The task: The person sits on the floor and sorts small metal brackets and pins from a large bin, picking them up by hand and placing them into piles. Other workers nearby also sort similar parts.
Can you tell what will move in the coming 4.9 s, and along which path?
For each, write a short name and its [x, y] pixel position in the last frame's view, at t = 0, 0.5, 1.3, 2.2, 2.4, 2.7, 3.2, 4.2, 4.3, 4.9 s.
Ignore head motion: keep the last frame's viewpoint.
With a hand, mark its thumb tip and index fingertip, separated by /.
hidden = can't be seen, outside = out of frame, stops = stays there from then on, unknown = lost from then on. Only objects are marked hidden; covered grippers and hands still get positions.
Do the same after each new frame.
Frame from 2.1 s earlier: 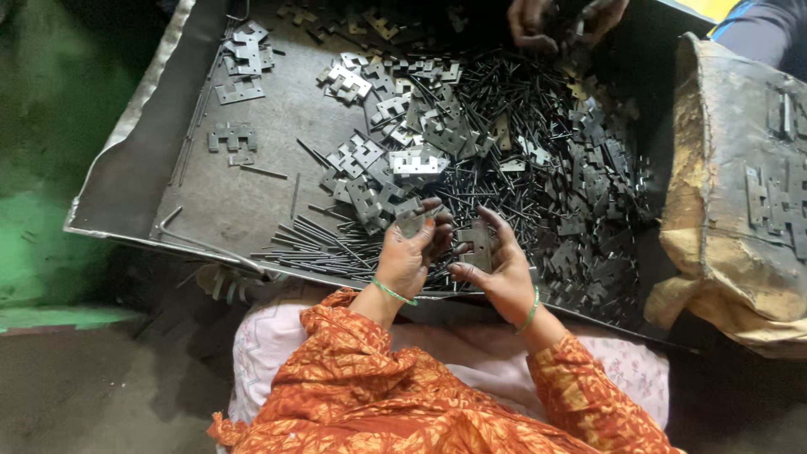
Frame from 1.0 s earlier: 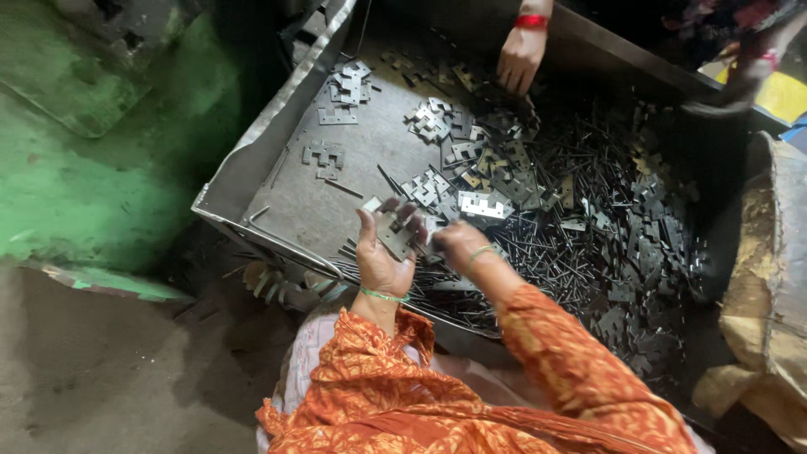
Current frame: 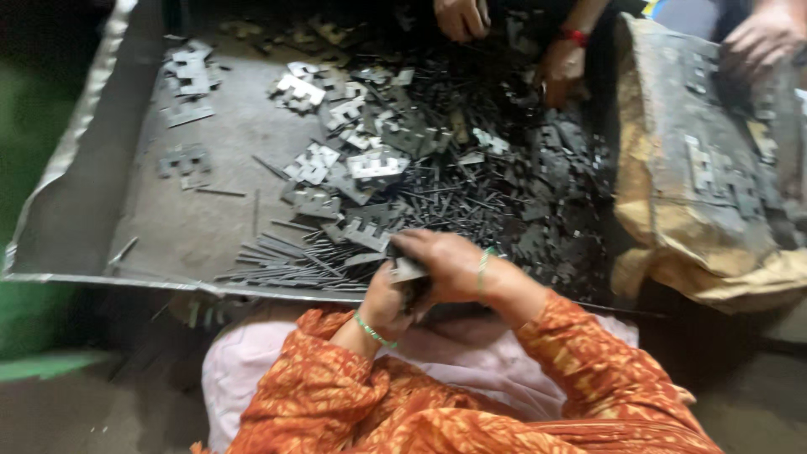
stack of metal hinge plates: [406, 275] [404, 270] [371, 245] [352, 231] [309, 221] [242, 225] [315, 230] [345, 240] [344, 239] [351, 234]
left hand: [412, 257]/[430, 264] [410, 252]/[424, 251] [347, 213]/[369, 215] [333, 217]/[368, 213] [295, 202]/[313, 196] [213, 207]/[230, 201] [276, 196]/[320, 199] [333, 211]/[351, 214] [335, 211]/[351, 214] [342, 206]/[357, 209]
right hand: [418, 314]/[389, 236] [466, 227]/[460, 200] [497, 204]/[493, 183] [360, 256]/[352, 230] [365, 198]/[357, 180] [327, 222]/[316, 200] [351, 230]/[341, 220] [530, 210]/[532, 184] [533, 204]/[539, 179] [435, 169]/[426, 154]

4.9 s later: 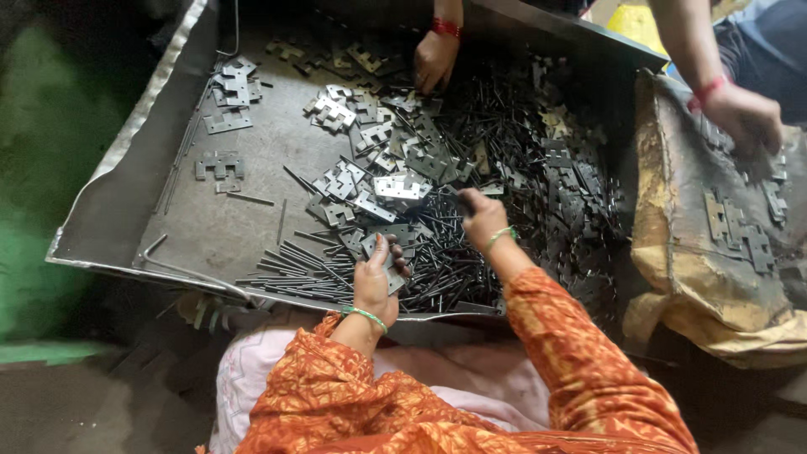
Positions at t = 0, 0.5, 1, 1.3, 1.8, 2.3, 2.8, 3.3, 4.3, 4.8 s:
stack of metal hinge plates: [385, 264] [390, 262] [379, 260] [368, 251] [331, 244] [371, 262] [369, 252] [369, 249] [370, 248] [325, 245]
left hand: [379, 237]/[393, 240] [375, 233]/[394, 238] [360, 230]/[383, 236] [367, 229]/[371, 224] [331, 215]/[340, 224] [376, 255]/[382, 250] [385, 245]/[378, 221] [383, 233]/[383, 237] [368, 230]/[379, 234] [330, 217]/[335, 222]
right hand: [464, 208]/[457, 193] [454, 227]/[454, 214] [390, 277]/[381, 253] [423, 216]/[418, 207] [398, 205]/[399, 201] [481, 258]/[485, 247] [551, 286]/[551, 266] [480, 213]/[459, 194] [388, 272]/[381, 247] [409, 239]/[404, 219]

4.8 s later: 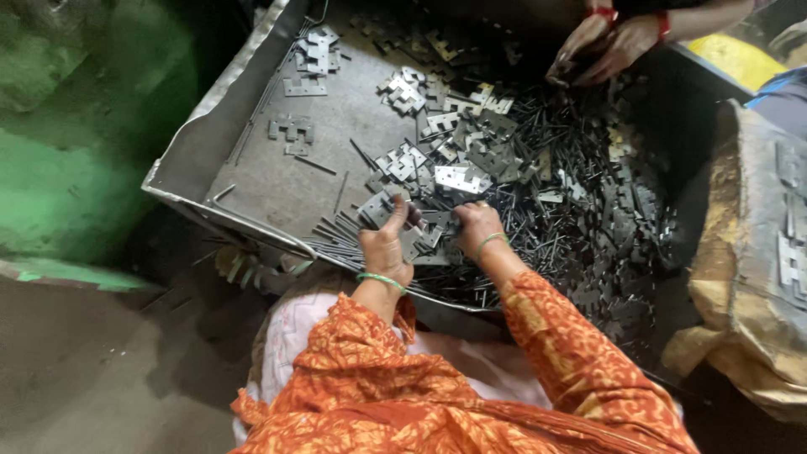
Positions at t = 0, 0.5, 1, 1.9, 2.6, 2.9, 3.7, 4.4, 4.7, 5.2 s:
stack of metal hinge plates: [391, 223] [396, 225] [438, 254] [427, 252] [434, 249] [431, 240] [427, 238] [428, 235] [416, 240] [431, 242]
shiny metal hinge plate: [460, 179] [460, 179] [460, 179] [460, 179] [460, 179] [460, 179] [460, 179] [460, 179] [460, 179] [489, 198]
small notched hinge leaf: hidden hidden hidden [588, 265] [547, 244] stops
gray metal hinge leaf: hidden hidden hidden hidden [576, 275] [623, 260] hidden hidden hidden hidden
left hand: [401, 197]/[403, 203] [396, 202]/[404, 210] [434, 227]/[446, 242] [444, 239]/[442, 235] [454, 238]/[449, 231] [453, 235]/[444, 230] [453, 233]/[444, 226] [411, 216]/[437, 227] [435, 225]/[431, 222] [443, 222]/[443, 223]
right hand: [458, 234]/[456, 214] [461, 231]/[456, 208] [456, 314]/[449, 284] [592, 276]/[602, 250] [578, 277]/[571, 264] [636, 242]/[618, 226] [537, 263]/[525, 220] [436, 266]/[440, 238] [477, 210]/[478, 186] [530, 210]/[506, 192]

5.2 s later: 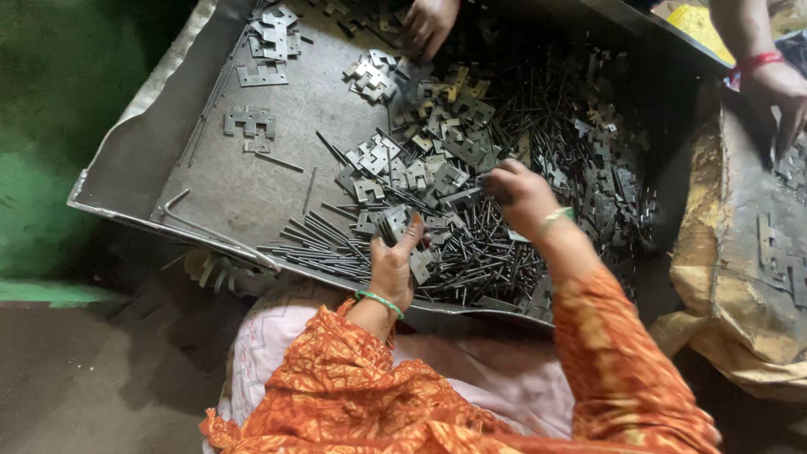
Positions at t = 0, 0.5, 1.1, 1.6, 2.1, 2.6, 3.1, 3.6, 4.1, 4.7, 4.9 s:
stack of metal hinge plates: [406, 242] [421, 258] [414, 253] [404, 244] [364, 235] [408, 244] [399, 239] [386, 235] [393, 237] [400, 236] [392, 235]
small notched hinge leaf: [518, 235] [518, 235] [520, 233] [552, 216] hidden hidden hidden hidden hidden hidden hidden
left hand: [417, 220]/[418, 221] [431, 247]/[436, 237] [439, 255]/[433, 228] [426, 239]/[412, 223] [375, 218]/[366, 213] [399, 215]/[407, 220] [411, 219]/[404, 214] [404, 216]/[396, 207] [404, 212]/[395, 203] [402, 221]/[389, 213] [404, 219]/[397, 210]
right hand: [508, 203]/[483, 185] [528, 213]/[518, 200] [542, 249]/[521, 227] [543, 229]/[551, 202] [451, 279]/[438, 274] [502, 242]/[501, 231] [461, 244]/[462, 230] [424, 254]/[416, 240] [450, 214]/[452, 205] [440, 233]/[440, 224] [470, 228]/[474, 216]

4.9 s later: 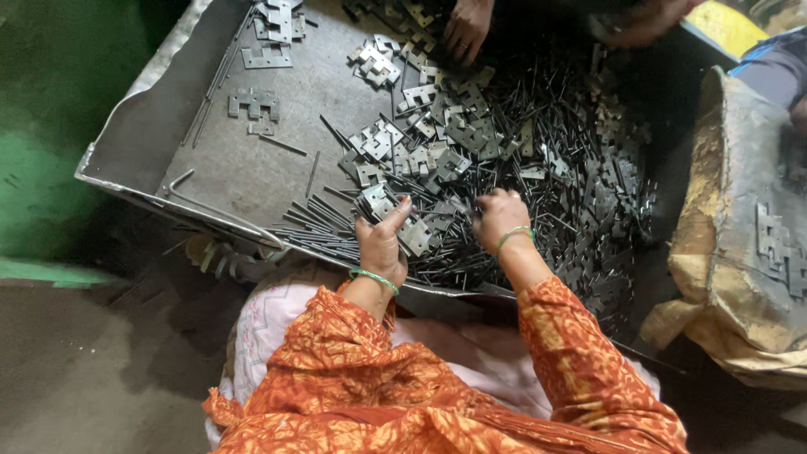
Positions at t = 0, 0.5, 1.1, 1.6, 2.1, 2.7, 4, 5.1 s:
stack of metal hinge plates: [395, 219] [398, 220] [392, 218] [389, 218] [390, 217] [384, 213] [383, 210] [432, 233]
dark notched hinge plate: hidden hidden hidden hidden hidden [442, 176] [545, 171] [457, 209]
left hand: [407, 203]/[400, 194] [399, 197]/[390, 193] [405, 200]/[395, 192] [401, 201]/[392, 193] [407, 200]/[396, 191] [397, 193]/[387, 187] [402, 198]/[391, 185] [452, 221]/[450, 211]
right hand: [471, 215]/[476, 204] [480, 195]/[482, 190] [458, 195]/[460, 194] [430, 218]/[435, 196] [461, 213]/[446, 200] [434, 204]/[420, 190] [538, 189]/[553, 158] [463, 226]/[453, 204]

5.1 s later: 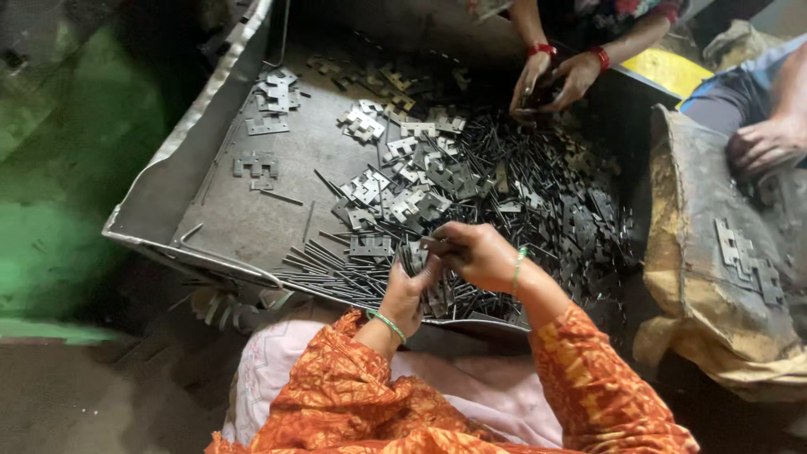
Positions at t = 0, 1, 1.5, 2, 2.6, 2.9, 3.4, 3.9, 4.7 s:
stack of metal hinge plates: [420, 270] [421, 266] [442, 265] [463, 285] [448, 276] [460, 279] [538, 283] [529, 295] [491, 289]
left hand: [437, 258]/[435, 249] [439, 265]/[434, 251] [450, 263]/[448, 263] [480, 278]/[479, 274] [470, 271]/[473, 267] [465, 267]/[470, 265] [516, 256]/[537, 263] [511, 266]/[527, 273] [476, 259]/[499, 269]
right hand: [448, 262]/[436, 242] [444, 248]/[445, 231] [460, 307]/[465, 266] [508, 304]/[514, 277] [676, 271]/[680, 259] [746, 231]/[747, 229] [553, 316]/[559, 281] [541, 321]/[547, 295] [697, 232]/[704, 217]

